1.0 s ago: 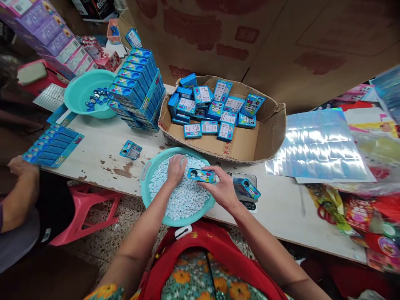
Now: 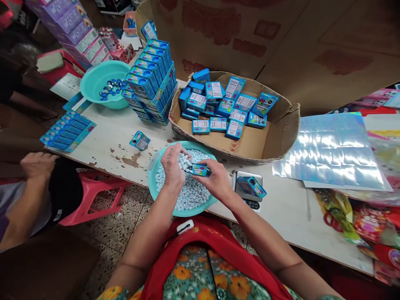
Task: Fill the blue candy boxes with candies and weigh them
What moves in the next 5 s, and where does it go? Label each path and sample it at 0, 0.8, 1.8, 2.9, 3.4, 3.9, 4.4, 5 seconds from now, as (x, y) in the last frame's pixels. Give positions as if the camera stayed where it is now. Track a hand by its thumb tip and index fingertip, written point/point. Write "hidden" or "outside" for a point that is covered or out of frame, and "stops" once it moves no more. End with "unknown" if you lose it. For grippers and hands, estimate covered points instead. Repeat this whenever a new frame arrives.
blue candy box: (199, 170) (198, 167) (270, 192) (258, 185) stops
blue candy box: (252, 186) (252, 186) (252, 186) (211, 175) (212, 166) (128, 159) (129, 152) (129, 152)
blue candy box: (201, 126) (201, 126) (201, 126) (201, 126) (201, 126) (201, 126) (203, 139) (208, 160)
left hand: (180, 144)/(181, 153) (183, 139)/(185, 149) (227, 168)/(230, 162) (188, 155)/(200, 161) (199, 170)/(197, 151) (131, 157)/(121, 157) (150, 153)/(145, 148) (202, 161)/(200, 155)
right hand: (193, 176)/(198, 166) (194, 172)/(197, 163) (264, 196)/(271, 185) (215, 183)/(216, 173) (210, 176)/(214, 166) (202, 119)/(207, 121) unknown

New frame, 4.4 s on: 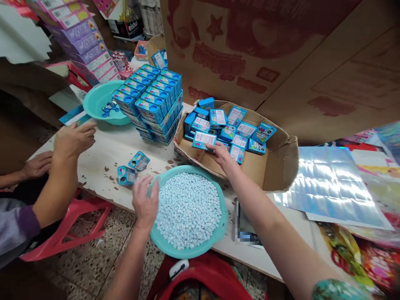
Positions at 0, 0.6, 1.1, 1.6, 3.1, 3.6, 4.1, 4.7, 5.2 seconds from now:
blue candy box: (207, 163) (213, 188) (238, 210) (219, 204) (202, 200) (200, 199) (213, 208) (216, 206) (201, 201)
left hand: (154, 182)/(149, 175) (214, 196)/(209, 186) (185, 193)/(179, 190) unknown

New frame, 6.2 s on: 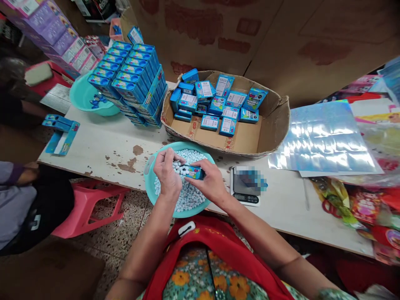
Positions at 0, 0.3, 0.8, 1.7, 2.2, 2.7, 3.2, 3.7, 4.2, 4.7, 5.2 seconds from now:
blue candy box: (254, 180) (254, 180) (254, 180) (254, 180) (254, 180) (240, 164) (220, 177) (205, 174) (204, 171) (125, 146) (130, 149)
blue candy box: (192, 172) (190, 174) (194, 174) (234, 204) (251, 209) (264, 180) (254, 177) stops
left hand: (172, 149)/(175, 156) (172, 150)/(174, 157) (173, 147)/(172, 153) (193, 169)/(190, 168) (234, 173)/(237, 167) (252, 171)/(252, 159) (202, 159)/(213, 161) (189, 163)/(191, 162) (183, 164)/(183, 157) (131, 147)/(114, 142) (134, 150)/(121, 144)
right hand: (186, 178)/(190, 167) (185, 180)/(188, 169) (192, 181)/(195, 170) (237, 213)/(241, 200) (255, 215)/(258, 206) (267, 184)/(272, 180) (226, 186)/(229, 174) (205, 182)/(209, 172) (204, 177)/(208, 167) (221, 117)/(235, 109) (218, 131)/(230, 118)

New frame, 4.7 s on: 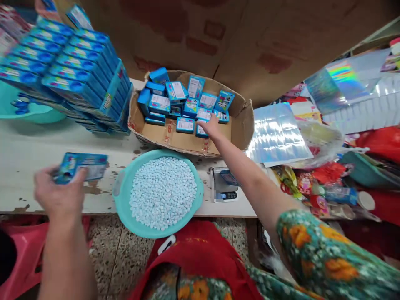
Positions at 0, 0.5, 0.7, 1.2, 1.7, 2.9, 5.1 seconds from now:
blue candy box: (81, 167) (91, 167) stops
blue candy box: (229, 177) (229, 177) (229, 177) (233, 175) (184, 184) (231, 181) (241, 178)
blue candy box: (202, 130) (202, 129) (203, 129) (203, 130) (203, 130) (203, 130) (227, 123)
left hand: (91, 169)/(62, 165) (97, 169)/(76, 164) (121, 170)/(111, 161) (191, 177)/(189, 175) (159, 172)/(166, 175) (175, 170)/(179, 176) (182, 183)/(176, 182)
right hand: (198, 123)/(210, 114) (196, 136)/(206, 122) (203, 132)/(209, 120) (236, 183)/(241, 179) (183, 195)/(181, 182) (234, 190)/(238, 180) (226, 120)/(231, 115)

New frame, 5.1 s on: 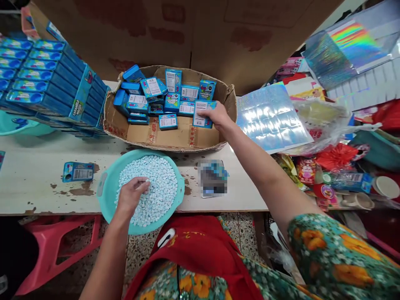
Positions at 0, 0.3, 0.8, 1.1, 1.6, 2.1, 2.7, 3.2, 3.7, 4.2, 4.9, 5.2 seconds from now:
blue candy box: (216, 171) (222, 170) (223, 171) (153, 170) (48, 182) stops
blue candy box: (204, 114) (268, 164) (260, 187) (237, 174) (195, 169) (196, 174) (169, 184) (151, 194) (147, 191) (145, 186) (142, 184) (159, 185)
left hand: (151, 181)/(150, 180) (215, 168)/(216, 170) (216, 173)/(225, 166) (150, 178)/(142, 164) (51, 185)/(38, 184) (167, 196)/(167, 185) (138, 174)/(141, 174) (101, 187)/(112, 190) (94, 180)/(107, 188) (94, 174)/(106, 181) (85, 177)/(104, 175) (137, 173)/(135, 172)
right hand: (197, 111)/(205, 105) (269, 160)/(275, 154) (265, 188)/(271, 181) (238, 174)/(243, 168) (186, 170)/(193, 161) (187, 175)/(195, 168) (154, 193)/(163, 180) (139, 208)/(140, 196) (135, 207)/(136, 194) (129, 201)/(131, 188) (130, 196)/(133, 184) (145, 196)/(149, 183)

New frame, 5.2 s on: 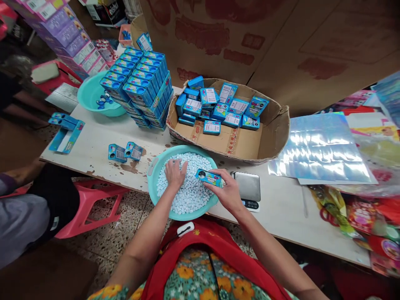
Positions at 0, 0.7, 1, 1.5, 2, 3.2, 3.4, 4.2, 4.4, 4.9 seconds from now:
blue candy box: (209, 178) (198, 183) (197, 178) (198, 177) (195, 178) (211, 181) (200, 181) (204, 176) (209, 173) (259, 178)
left hand: (187, 163)/(184, 161) (179, 160)/(181, 164) (177, 155)/(181, 162) (177, 153)/(182, 161) (177, 155)/(183, 161) (185, 160)/(185, 166) (182, 160)/(183, 165) (187, 163)/(184, 164) (184, 164)/(184, 163) (213, 134)/(214, 121)
right hand: (206, 183)/(210, 173) (193, 188)/(195, 179) (191, 184)/(194, 175) (191, 183)/(195, 173) (189, 184)/(193, 174) (207, 185)/(211, 176) (197, 185)/(199, 177) (202, 181)/(205, 171) (205, 179)/(208, 168) (257, 181)/(262, 176)

